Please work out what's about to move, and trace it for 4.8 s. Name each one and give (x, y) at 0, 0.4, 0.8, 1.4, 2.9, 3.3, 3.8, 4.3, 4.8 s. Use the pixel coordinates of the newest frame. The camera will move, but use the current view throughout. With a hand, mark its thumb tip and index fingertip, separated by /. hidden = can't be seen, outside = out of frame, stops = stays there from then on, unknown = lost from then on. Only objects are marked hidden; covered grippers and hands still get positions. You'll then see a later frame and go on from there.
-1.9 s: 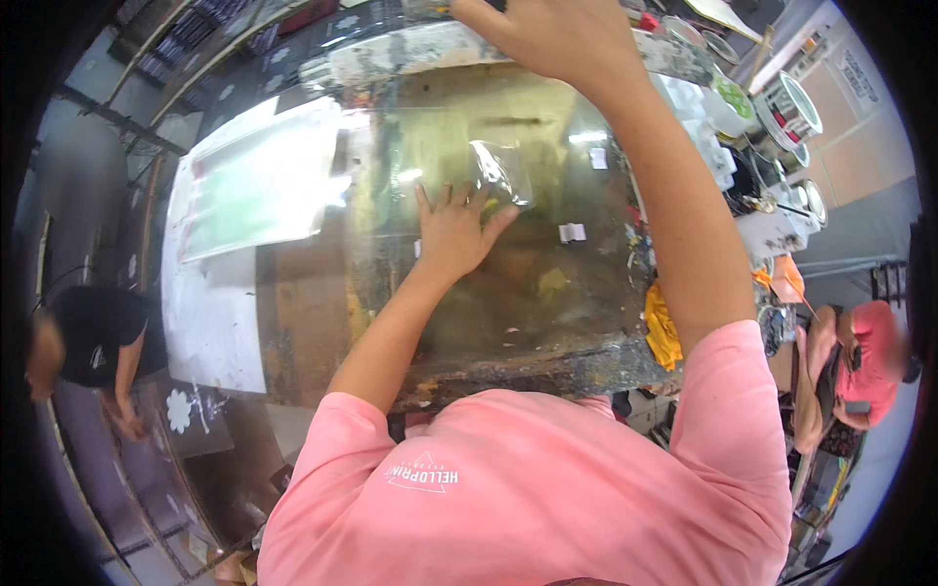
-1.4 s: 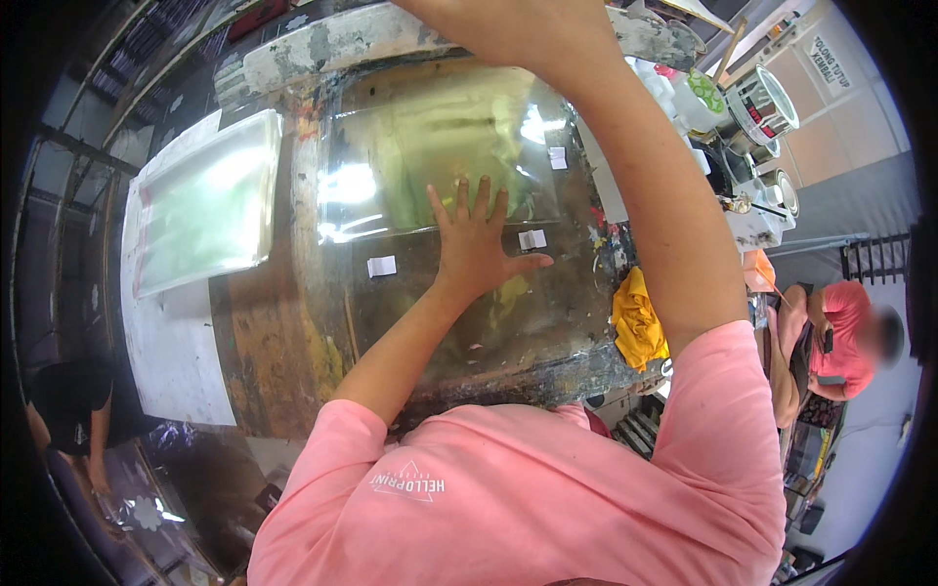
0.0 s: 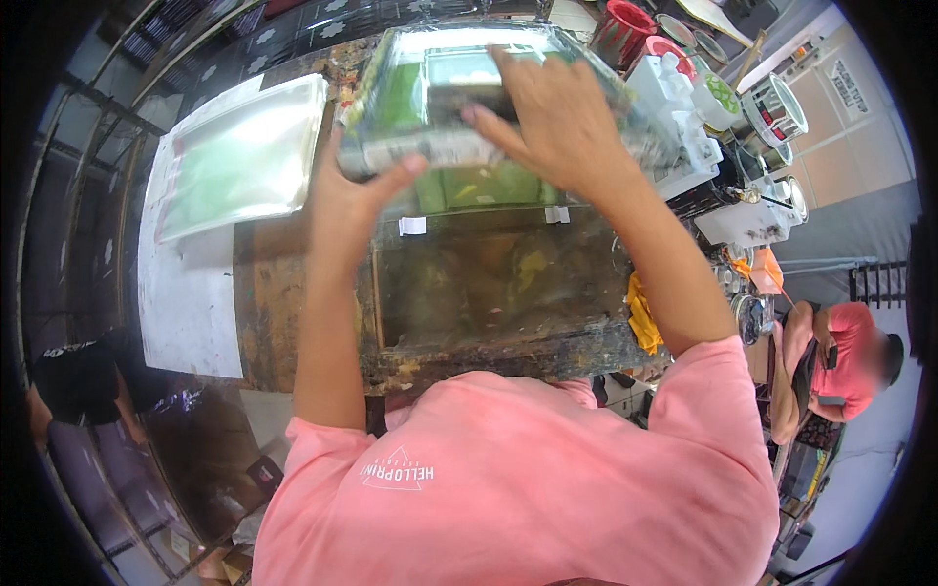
screen printing frame with green mesh: (491, 100) (489, 130) (484, 128) (484, 128) (497, 16) (455, 18) (469, 24) (463, 30) (484, 17)
wooden squeegee: (491, 105) (488, 216) (473, 111) (489, 100) hidden outside outside outside hidden
clear plastic sheet: (476, 190) hidden hidden hidden (485, 123) (282, 166) (191, 202) stops
clear plastic sheet: hidden hidden hidden hidden hidden hidden hidden (242, 161) (351, 152)
left hand: (419, 155)/(385, 125) (445, 253)/(387, 210) (440, 261)/(387, 218) (443, 254)/(378, 201) (368, 121)/(368, 125) (178, 208)/(184, 207) (157, 234)/(127, 249) (262, 194)/(257, 176) (422, 169)/(416, 159)
right hand: (476, 110)/(500, 86) (489, 232)/(498, 210) (468, 123)/(479, 107) (468, 111)/(481, 98) outside outside outside outside outside

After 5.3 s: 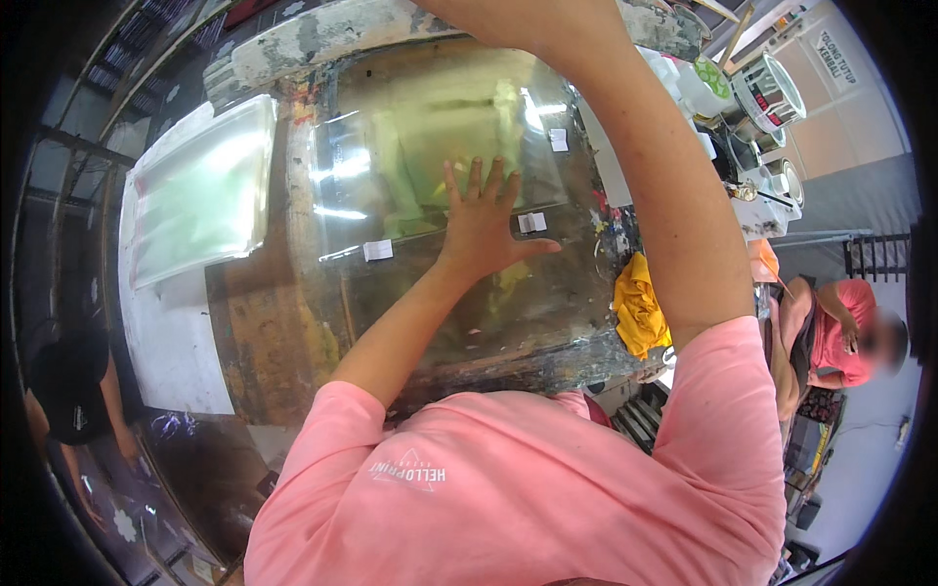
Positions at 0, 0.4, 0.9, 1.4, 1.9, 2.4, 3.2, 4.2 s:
screen printing frame with green mesh: (418, 21) (406, 24) (430, 37) (434, 38) (417, 26) (452, 131) (456, 141) (452, 61)
wooden squeegee: hidden hidden hidden hidden hidden (451, 199) (422, 67) (420, 20)
left hand: (553, 251)/(512, 170) (552, 253)/(512, 174) (561, 249)/(515, 177) (559, 245)/(513, 175) (547, 246)/(521, 190) (408, 257)/(355, 221) (412, 278)/(344, 227) (335, 163)/(271, 144)
right hand: outside outside outside outside outside (453, 212)/(468, 185) (411, 73)/(435, 65) (401, 21)/(457, 5)

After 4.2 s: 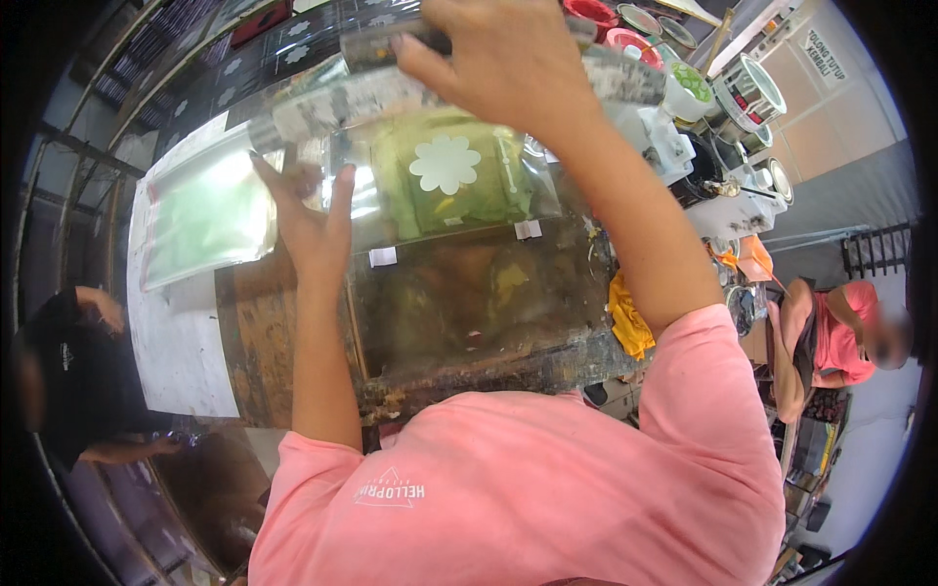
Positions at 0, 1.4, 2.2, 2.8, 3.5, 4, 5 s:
screen printing frame with green mesh: (447, 81) (386, 30) (405, 41) (420, 43) (411, 40) (443, 141) (452, 152)
wooden squeegee: (418, 44) outside (407, 0) hidden hidden (441, 178) (421, 78)
clear plastic sheet: (444, 167) (196, 220) (165, 432) (165, 432) hidden hidden hidden
clear plastic sheet: hidden hidden (201, 214) (434, 163) (441, 176) hidden hidden
left hand: (342, 175)/(282, 157) (131, 282)/(130, 285) (209, 229)/(213, 217) (524, 242)/(486, 177) (552, 261)/(517, 189) (394, 238)/(351, 210) (412, 283)/(345, 236)
right hand: (402, 46)/(450, 30) outside (404, 3)/outside outside outside (443, 189)/(466, 167) (413, 84)/(423, 75)

